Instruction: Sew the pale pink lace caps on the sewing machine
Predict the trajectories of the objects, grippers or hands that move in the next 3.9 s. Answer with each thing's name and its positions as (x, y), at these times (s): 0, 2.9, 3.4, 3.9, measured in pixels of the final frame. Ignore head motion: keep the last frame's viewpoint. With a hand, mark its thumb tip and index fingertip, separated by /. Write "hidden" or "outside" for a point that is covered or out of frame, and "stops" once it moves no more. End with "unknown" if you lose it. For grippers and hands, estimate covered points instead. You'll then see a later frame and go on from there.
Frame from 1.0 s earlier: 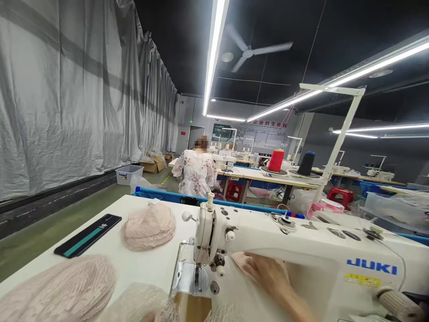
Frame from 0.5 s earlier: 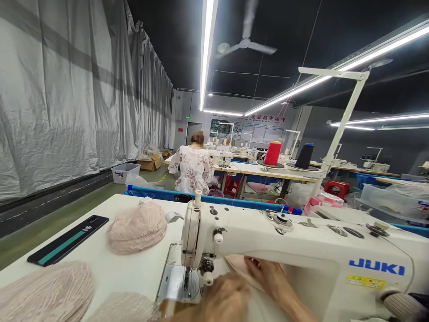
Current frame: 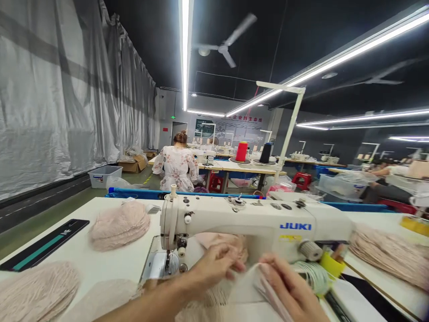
pale pink fabric piece: hidden (222, 248) outside hidden
left hand: (239, 253)/(242, 261) (223, 281)/(230, 254) outside unknown

